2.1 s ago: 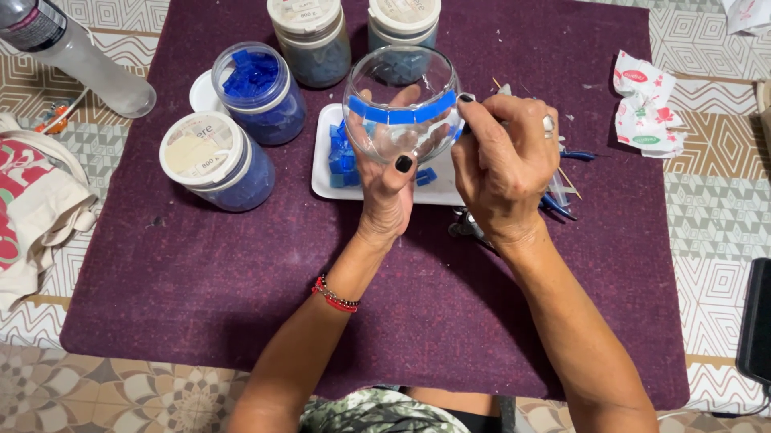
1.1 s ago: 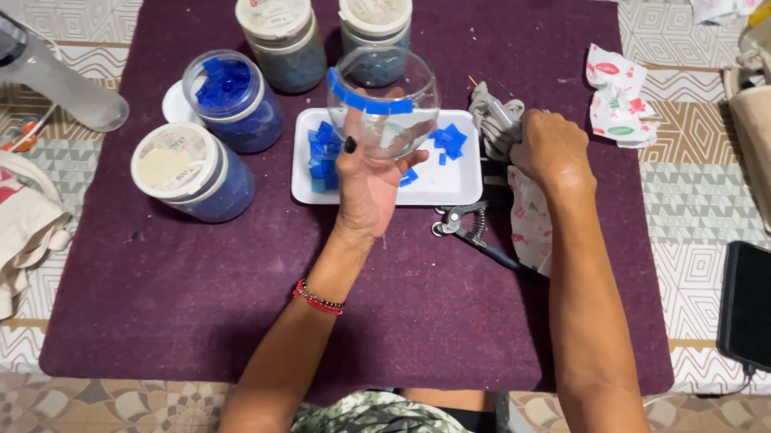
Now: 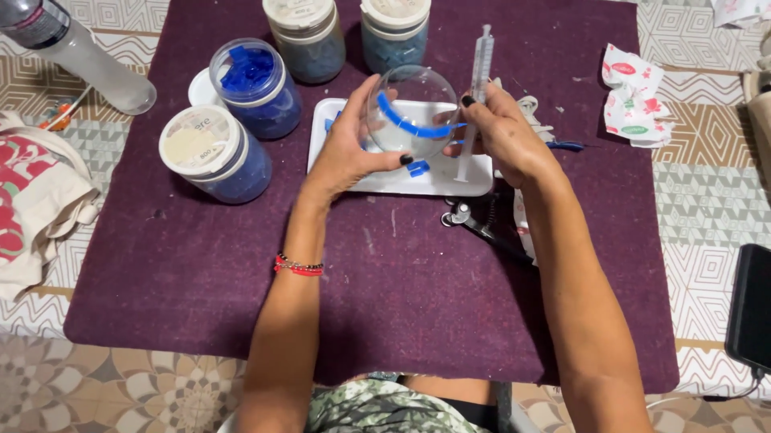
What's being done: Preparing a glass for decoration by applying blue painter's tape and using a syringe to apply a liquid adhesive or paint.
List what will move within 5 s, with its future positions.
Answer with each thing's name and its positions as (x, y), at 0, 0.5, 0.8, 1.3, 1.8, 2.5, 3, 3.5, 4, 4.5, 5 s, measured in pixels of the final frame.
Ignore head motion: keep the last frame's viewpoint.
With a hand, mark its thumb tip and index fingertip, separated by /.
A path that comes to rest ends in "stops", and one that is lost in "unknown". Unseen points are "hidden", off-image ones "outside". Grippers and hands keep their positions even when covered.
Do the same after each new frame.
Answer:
round clear glass bowl with blue band: (412, 114) (401, 127) (411, 140) stops
clear plastic syringe: (476, 99) (460, 113) (487, 97) (531, 91) (564, 52) (495, 94) (481, 110) (468, 122) (468, 94) (468, 93) (486, 86)
white paper napkin with red and green print: (525, 219) (525, 219) (525, 219) (542, 219) (531, 149) outside (468, 3) (463, 56) (433, 45) (431, 50) (411, 39)
left hand: (407, 158)/(379, 79) (388, 175)/(334, 72) (353, 164)/(346, 68) (512, 210)/(515, 193) (500, 145)/(490, 135) (438, 110)/(430, 29) (428, 98)/(427, 74) (430, 93)/(428, 93) (412, 72)/(411, 90) (411, 63)/(414, 81) (402, 56)/(405, 68)
right hand: (462, 106)/(461, 108) (454, 126)/(447, 129) (470, 117)/(475, 113) (521, 106)/(537, 106) (553, 58)/(558, 65) (482, 110)/(484, 113) (463, 119)/(470, 142) (453, 139)/(472, 163) (468, 106)/(470, 92) (472, 96)/(466, 87) (481, 96)/(479, 81)

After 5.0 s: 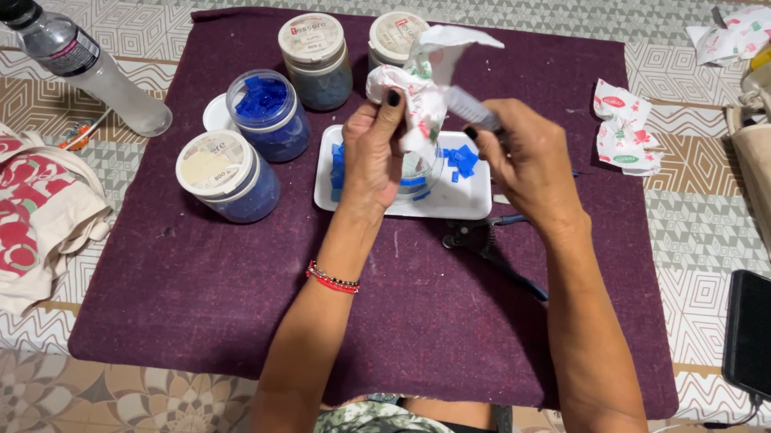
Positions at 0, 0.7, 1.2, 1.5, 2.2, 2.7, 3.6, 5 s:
round clear glass bowl with blue band: (414, 172) (414, 172) (414, 172) (414, 172) (415, 151) (398, 143) (372, 147) (373, 148)
clear plastic syringe: (484, 117) (526, 83) (532, 79) (498, 100) (474, 114) (562, 111) (522, 93) (522, 111)
white paper napkin with red and green print: (422, 84) (516, 177) (527, 185) stops
left hand: (408, 89)/(410, 99) (519, 212)/(531, 210) (496, 213)/(506, 179) (427, 209)/(337, 152) (424, 184)/(334, 121) (409, 181)/(359, 125) (413, 183)/(343, 137) (409, 182)/(341, 134)
right hand: (480, 125)/(478, 112) (528, 104)/(545, 46) (528, 104)/(509, 87) (508, 124)/(483, 69) (450, 130)/(467, 87) (534, 102)/(543, 78) (656, 78)/(548, 117) (646, 74)/(555, 127)

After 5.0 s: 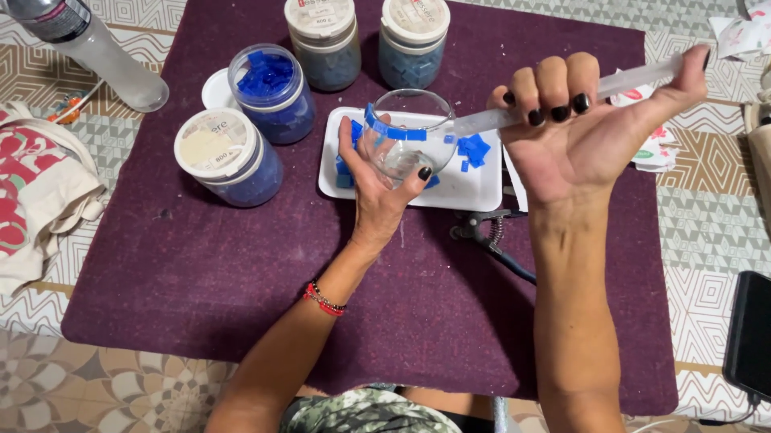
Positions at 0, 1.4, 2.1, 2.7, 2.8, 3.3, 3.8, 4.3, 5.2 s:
clear plastic syringe: (560, 99) (528, 113) (526, 116) (528, 121) stops
right hand: (709, 62)/(595, 118) (627, 79)/(564, 103) (619, 83)/(560, 70) (616, 92)/(565, 66) (614, 92)/(564, 66) (605, 93)/(565, 68) (604, 91)/(563, 68) (603, 91)/(561, 71) (608, 89)/(567, 69)

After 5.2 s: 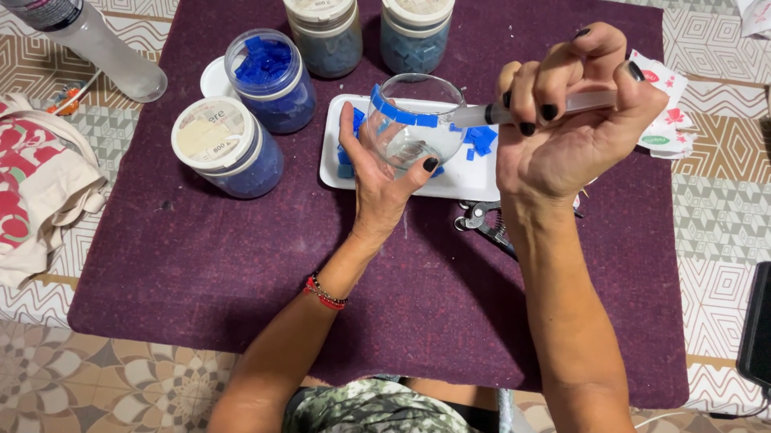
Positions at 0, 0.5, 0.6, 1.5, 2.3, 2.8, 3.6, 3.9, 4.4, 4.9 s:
clear plastic syringe: (536, 107) (538, 105) (539, 105) (542, 106) (546, 107) (547, 107) (551, 109) (553, 109) (558, 108) (560, 108)
left hand: (429, 162)/(353, 104) (427, 162)/(352, 105) (427, 162)/(352, 104) (426, 162)/(354, 103) (426, 161)/(358, 102) (422, 162)/(360, 100) (418, 163)/(362, 102) (419, 164)/(364, 101) (416, 167)/(367, 103) (412, 168)/(369, 102)
right hand: (623, 70)/(579, 49) (627, 70)/(584, 48) (629, 69)/(585, 47) (633, 67)/(591, 50) (639, 67)/(598, 50) (642, 69)/(599, 50) (647, 70)/(607, 49) (652, 67)/(609, 48) (659, 67)/(614, 47) (663, 67)/(619, 45)

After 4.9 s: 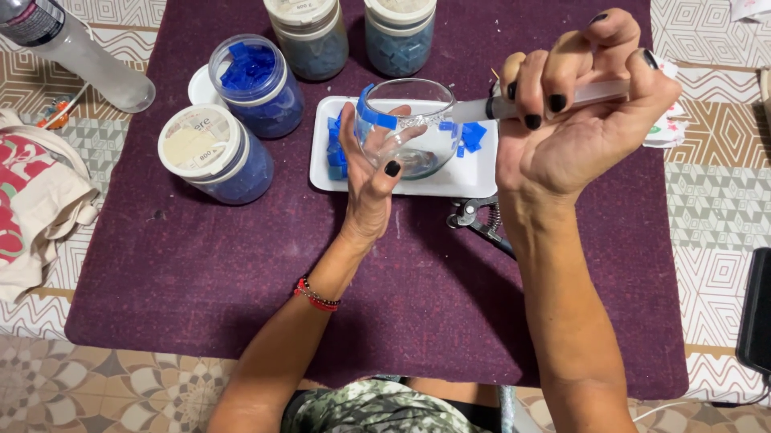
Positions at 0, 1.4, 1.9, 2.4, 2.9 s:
right hand: (638, 56)/(593, 36) (649, 55)/(605, 36) stops

